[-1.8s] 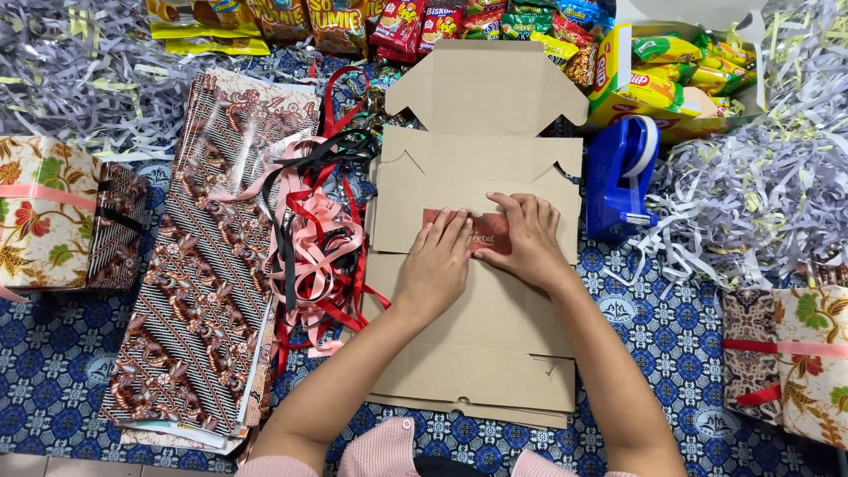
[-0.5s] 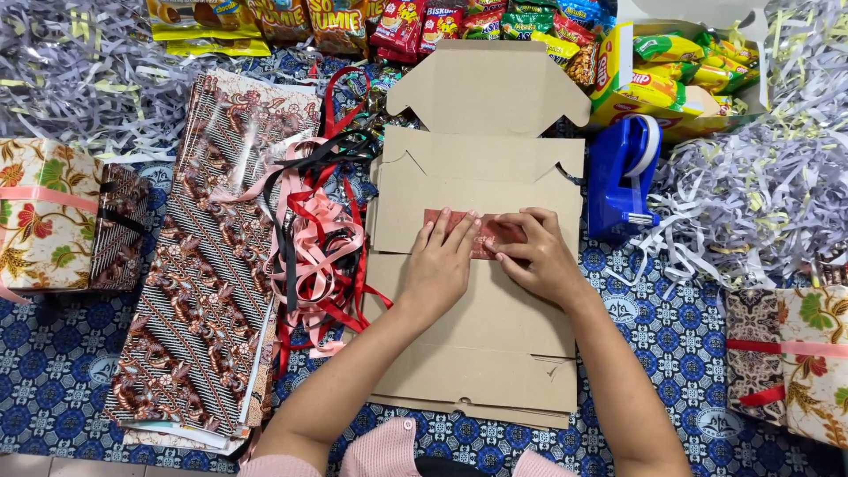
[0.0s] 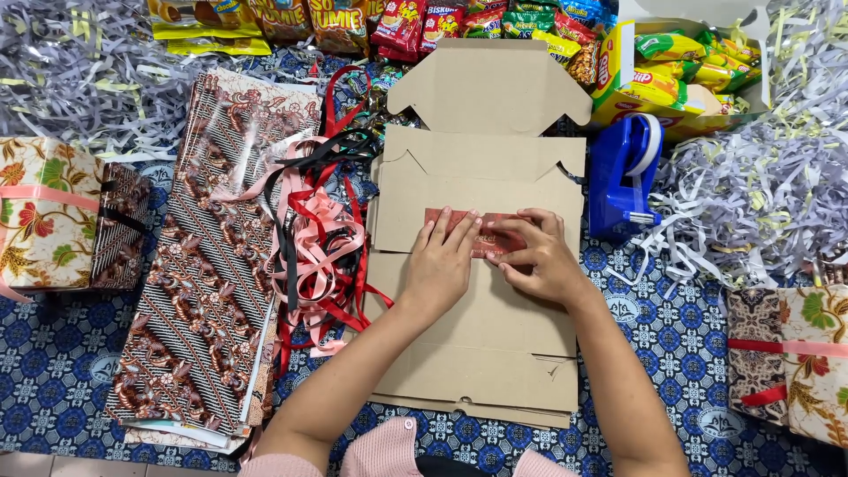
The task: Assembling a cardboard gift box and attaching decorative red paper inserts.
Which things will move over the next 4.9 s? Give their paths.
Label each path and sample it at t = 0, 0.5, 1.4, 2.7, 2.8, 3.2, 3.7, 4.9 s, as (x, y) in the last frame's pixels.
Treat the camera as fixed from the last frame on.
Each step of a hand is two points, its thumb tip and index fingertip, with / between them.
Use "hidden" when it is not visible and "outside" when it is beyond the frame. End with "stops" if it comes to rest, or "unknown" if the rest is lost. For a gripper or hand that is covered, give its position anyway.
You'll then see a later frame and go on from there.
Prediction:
left hand: (467, 253)/(477, 222) (467, 253)/(478, 222) (466, 253)/(477, 223) (466, 253)/(477, 222) (466, 253)/(477, 222) (467, 253)/(478, 222) (466, 253)/(477, 223) (455, 241)/(457, 235)
right hand: (499, 267)/(494, 262) (510, 253)/(495, 223) (541, 257)/(508, 253) (533, 261)/(520, 270) (539, 254)/(524, 266) (548, 237)/(535, 216) (543, 254)/(526, 242) (567, 263)/(567, 243)

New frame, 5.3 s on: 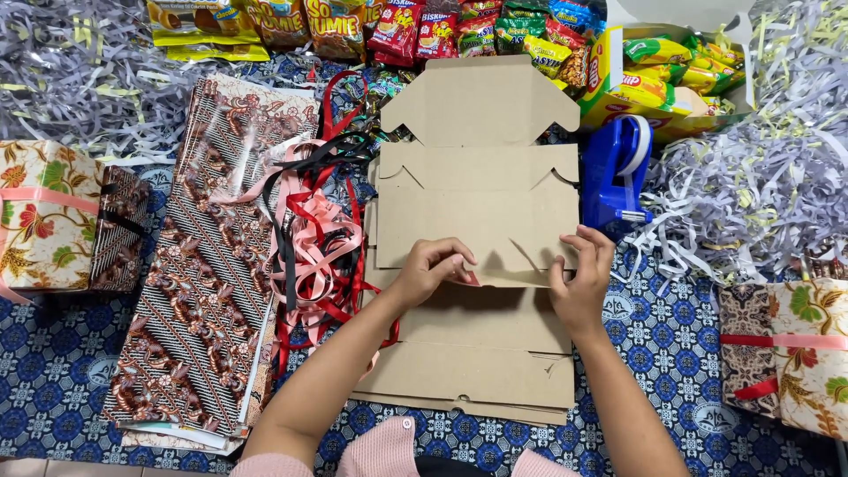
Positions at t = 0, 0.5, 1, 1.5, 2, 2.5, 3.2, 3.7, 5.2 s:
left hand: (465, 261)/(477, 266) (479, 274)/(481, 257) (492, 292)/(491, 246) (495, 295)/(495, 244) (494, 295)/(494, 243) (493, 290)/(507, 258) (493, 291)/(503, 258) (492, 292)/(504, 258) (491, 298)/(503, 264)
right hand: (562, 258)/(565, 241) (523, 270)/(519, 241) (502, 276)/(496, 252) (532, 219)/(527, 198) (526, 223)/(526, 202) (518, 242)/(527, 196) (509, 261)/(516, 198) (507, 267)/(517, 197) (515, 220)/(520, 209)

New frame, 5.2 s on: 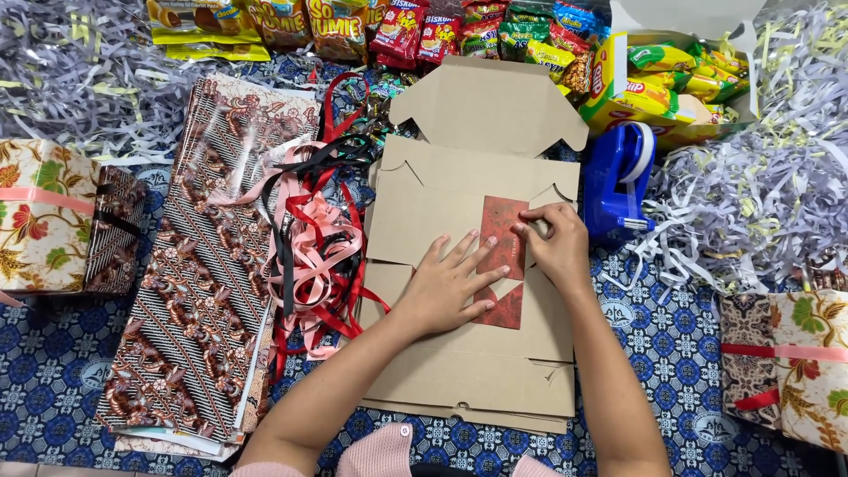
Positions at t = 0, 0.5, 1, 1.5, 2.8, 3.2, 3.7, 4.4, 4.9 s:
right hand: (517, 226)/(522, 215) (524, 218)/(528, 213) (528, 212)/(532, 209) (528, 207)/(535, 212) (511, 285)/(516, 211) (509, 280)/(516, 210) (507, 273)/(520, 207) (507, 263)/(521, 202) (510, 260)/(522, 208)

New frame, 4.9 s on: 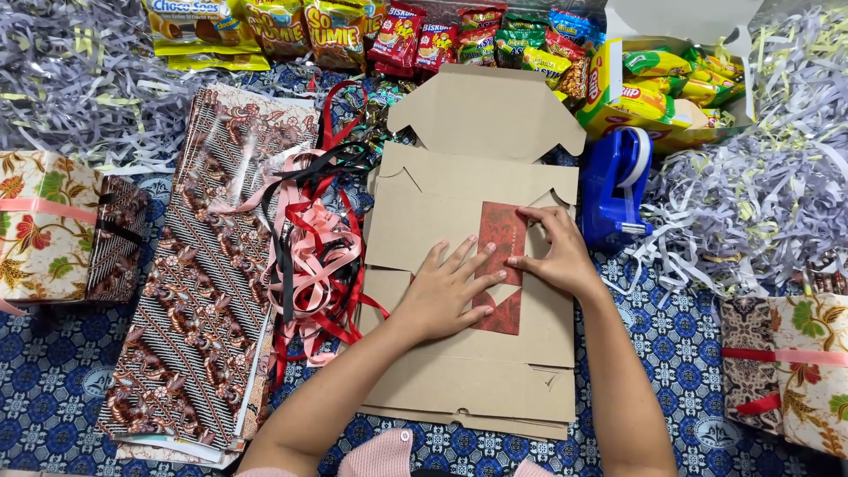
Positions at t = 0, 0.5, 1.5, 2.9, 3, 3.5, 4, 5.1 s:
left hand: (492, 310)/(501, 276) (491, 313)/(501, 280) (492, 313)/(502, 280) (416, 235)/(399, 205) (414, 233)/(399, 203) (401, 218)/(399, 194) (450, 250)/(452, 223) (439, 233)/(446, 221)
right hand: (508, 266)/(519, 213) (515, 243)/(521, 213) (524, 223)/(524, 217) (528, 216)/(530, 214) (528, 214)/(529, 214) (529, 215)/(530, 215) (530, 216)/(530, 215) (470, 258)/(463, 234)

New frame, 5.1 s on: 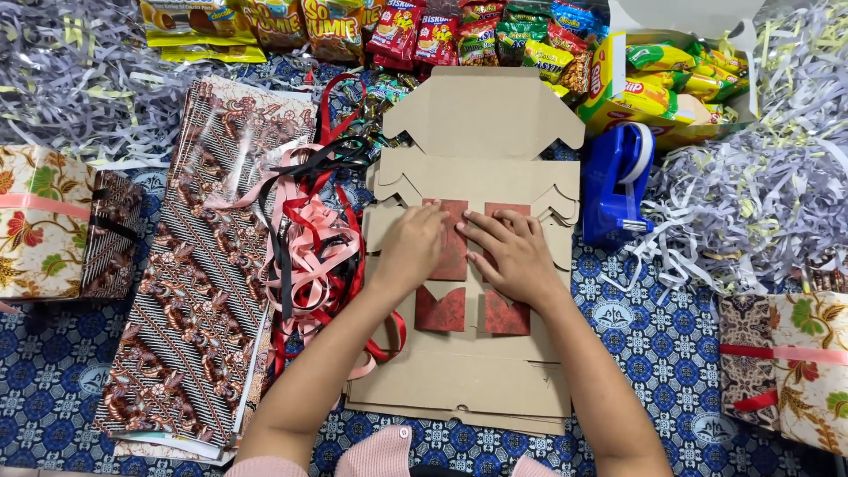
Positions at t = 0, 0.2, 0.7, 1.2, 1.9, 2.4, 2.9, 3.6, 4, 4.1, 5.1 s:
left hand: (439, 229)/(446, 216) (426, 198)/(434, 196) (429, 200)/(432, 197) (427, 207)/(426, 203) (437, 210)/(431, 207) (431, 227)/(429, 215) (429, 236)/(430, 215) (425, 245)/(427, 209) (427, 249)/(428, 207) (429, 252)/(429, 211) (423, 272)/(427, 216)

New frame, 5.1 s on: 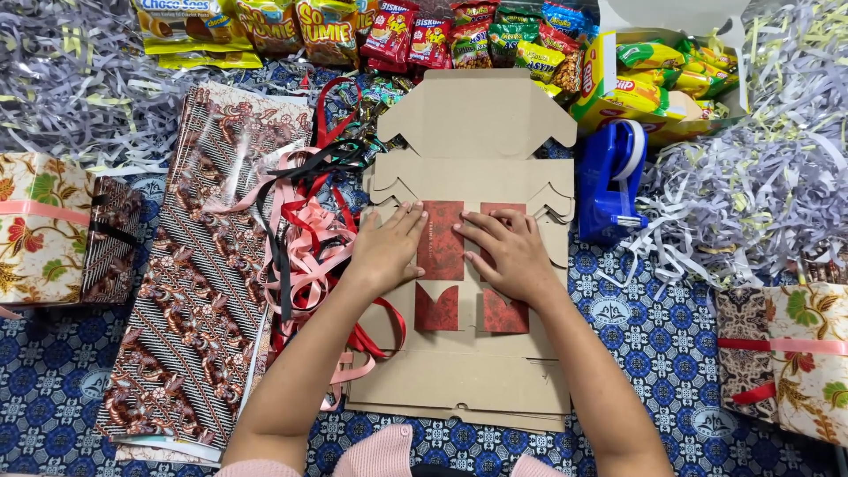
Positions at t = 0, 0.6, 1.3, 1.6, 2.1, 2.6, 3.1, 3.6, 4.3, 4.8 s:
left hand: (421, 272)/(424, 216) (424, 218)/(426, 201) (420, 202)/(422, 195) (422, 211)/(422, 196) (424, 224)/(424, 199) (425, 234)/(424, 203) (425, 239)/(425, 198) (430, 243)/(422, 227) (424, 255)/(428, 221) (425, 263)/(427, 223)

